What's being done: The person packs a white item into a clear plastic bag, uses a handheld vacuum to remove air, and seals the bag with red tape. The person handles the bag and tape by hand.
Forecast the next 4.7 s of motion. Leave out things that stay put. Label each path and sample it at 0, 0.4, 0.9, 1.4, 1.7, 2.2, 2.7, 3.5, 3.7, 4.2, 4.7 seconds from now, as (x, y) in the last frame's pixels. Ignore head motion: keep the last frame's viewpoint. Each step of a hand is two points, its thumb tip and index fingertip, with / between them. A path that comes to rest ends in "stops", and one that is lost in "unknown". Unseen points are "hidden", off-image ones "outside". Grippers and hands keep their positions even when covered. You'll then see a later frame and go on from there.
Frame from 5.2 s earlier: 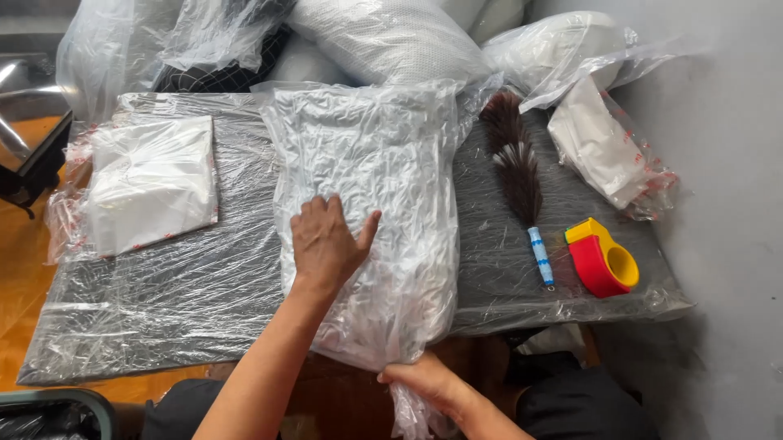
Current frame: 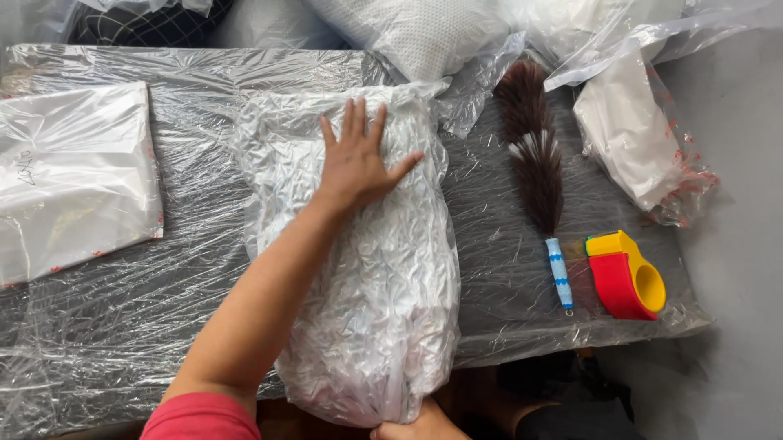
left hand: (414, 144)/(380, 98) (426, 163)/(381, 114) (425, 167)/(391, 114) (468, 286)/(450, 225) (465, 284)/(462, 234) (473, 257)/(429, 251) (472, 207)/(451, 173) (395, 123)/(356, 87) (374, 113)/(344, 100) (319, 221)/(240, 205) (329, 262)/(279, 260)
right hand: (372, 432)/(378, 380) (372, 432)/(377, 405) (373, 428)/(378, 410) (372, 428)/(371, 400) (373, 425)/(370, 394) (374, 425)/(376, 408) (376, 423)/(379, 408) (375, 427)/(375, 396) (373, 429)/(375, 399) (372, 430)/(368, 405) (375, 428)/(372, 407)

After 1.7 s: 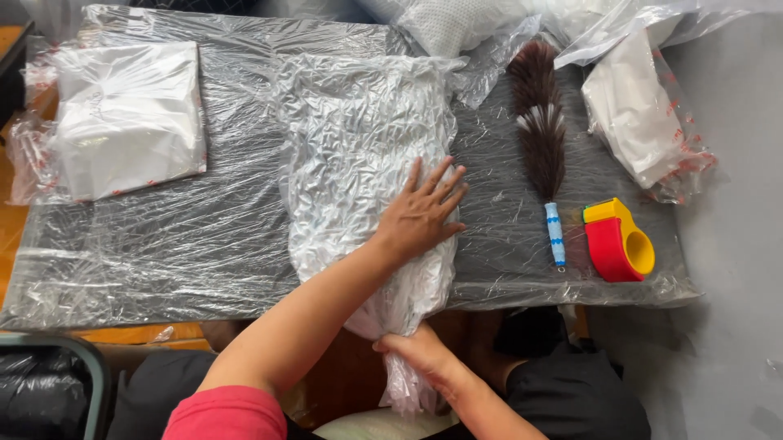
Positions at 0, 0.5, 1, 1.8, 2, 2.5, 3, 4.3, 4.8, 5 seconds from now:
white pillow in clear plastic bag: (369, 189) (373, 191) (374, 192) (385, 201) (379, 196) (375, 195) (379, 202) (382, 194) stops
left hand: (468, 229)/(468, 187) (477, 206)/(438, 204) (479, 162)/(462, 135) (415, 85)/(383, 54) (397, 76)/(371, 68) (344, 164)/(276, 149) (351, 198)/(306, 199) (430, 268)/(404, 206) (467, 264)/(454, 203) (465, 263)/(454, 204)

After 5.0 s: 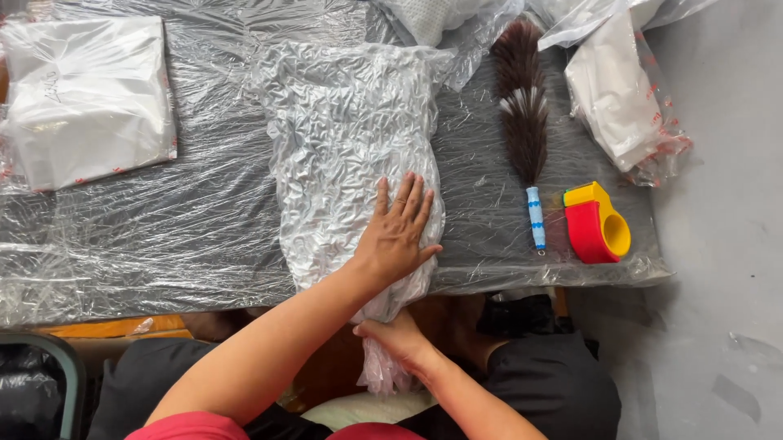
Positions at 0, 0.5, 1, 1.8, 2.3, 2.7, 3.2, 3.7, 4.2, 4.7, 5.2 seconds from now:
white pillow in clear plastic bag: (355, 177) (362, 186) (364, 190) (366, 186) (365, 190) (364, 187) (364, 186) (359, 192) (361, 182) (359, 198) (355, 195)
left hand: (445, 247)/(434, 188) (414, 122)/(386, 70) (405, 89)/(369, 53) (403, 84)/(367, 45) (381, 70)/(331, 32) (355, 70)/(315, 35) (347, 65)/(311, 62) (317, 34)/(281, 47) (294, 40)/(280, 68) (457, 87)/(449, 61) (454, 87)/(441, 80)
right hand: (359, 326)/(355, 303) (357, 329)/(361, 313) (353, 338)/(361, 319) (355, 337)/(361, 314) (357, 339)/(363, 316) (356, 342)/(362, 322) (354, 341)/(363, 321) (355, 351)/(368, 321) (353, 353)/(366, 324) (350, 350)/(368, 322) (349, 353)/(369, 316)

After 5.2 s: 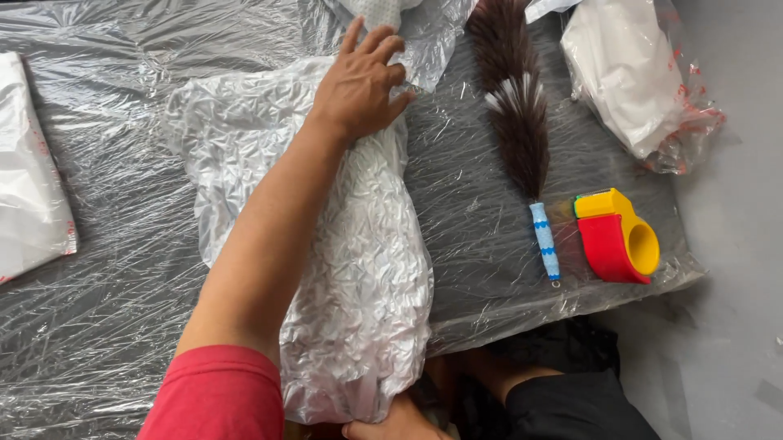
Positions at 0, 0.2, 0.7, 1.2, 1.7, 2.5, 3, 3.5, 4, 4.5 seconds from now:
white pillow in clear plastic bag: (324, 232) (318, 225) (313, 230) (307, 226) (303, 234) (298, 251) (299, 261) (301, 262) (304, 256) (306, 247)
left hand: (419, 96)/(402, 88) (431, 162)/(404, 152) (434, 165)/(398, 171) (431, 247)/(382, 248) (433, 294)/(407, 270) (262, 245)/(197, 238) (250, 326)/(241, 320) (241, 317)/(247, 322) (264, 313)/(209, 303) (439, 418)/(417, 356)
right hand: (345, 430)/(363, 371) (342, 425)/(355, 370) (347, 428)/(351, 396) (348, 430)/(354, 405) (346, 429)/(349, 405) (340, 439)/(341, 423) (340, 437)/(347, 437) (339, 428)/(351, 434) (336, 421)/(344, 421) (335, 426)/(341, 418)

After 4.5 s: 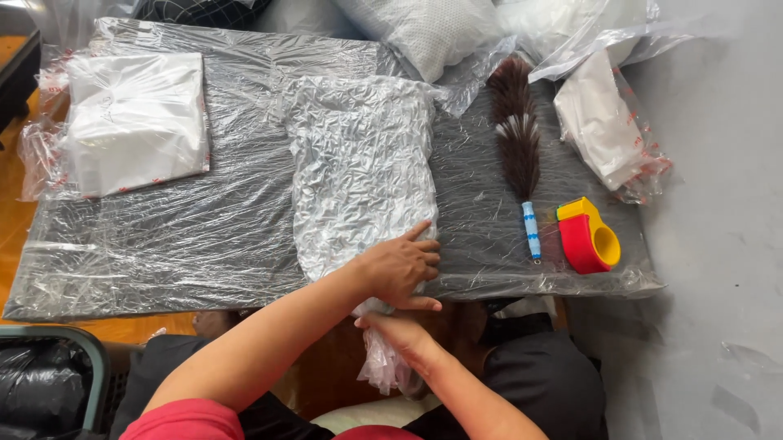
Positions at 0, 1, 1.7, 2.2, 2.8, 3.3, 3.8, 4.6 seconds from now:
gray vacuum hose nozzle: hidden hidden hidden hidden hidden hidden (395, 387) (373, 397)
left hand: (440, 310)/(427, 281) (379, 220)/(358, 183) (379, 217)/(357, 180) unknown
right hand: (360, 319)/(363, 320) (362, 322)/(364, 315) (362, 333)/(366, 328) (361, 332)/(366, 328) (362, 333)/(367, 331) (361, 330)/(364, 325) (350, 324)/(364, 331) (344, 300)/(355, 310)

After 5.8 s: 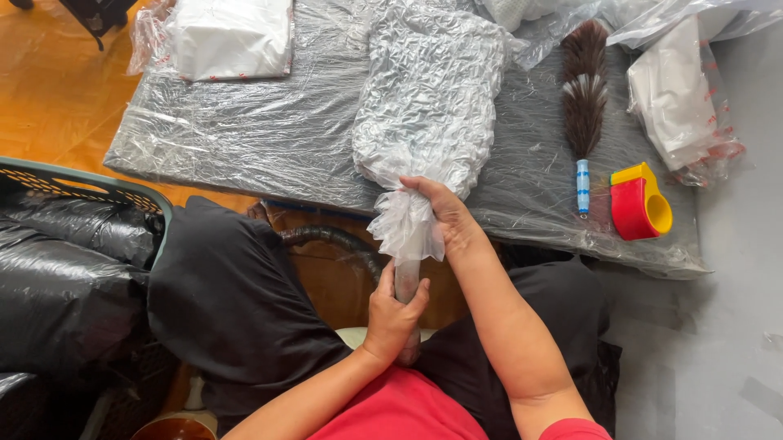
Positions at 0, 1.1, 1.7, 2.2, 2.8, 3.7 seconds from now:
white pillow in clear plastic bag: (428, 104) (427, 108) (440, 98) (513, 112) (514, 131) (515, 131)
gray vacuum hose nozzle: (406, 284) (339, 217) (373, 153) (480, 164) (343, 277) (434, 242)
left hand: (426, 281)/(403, 257) (369, 216)/(361, 211) (412, 155)/(403, 159) (506, 182)/(507, 166) (370, 272)/(381, 274) (411, 231)/(426, 245)
right hand: (401, 179)/(400, 183) (417, 224)/(428, 218) (436, 225)/(458, 228) (477, 198)/(466, 205) (485, 237)/(485, 244) (482, 244)/(488, 257)

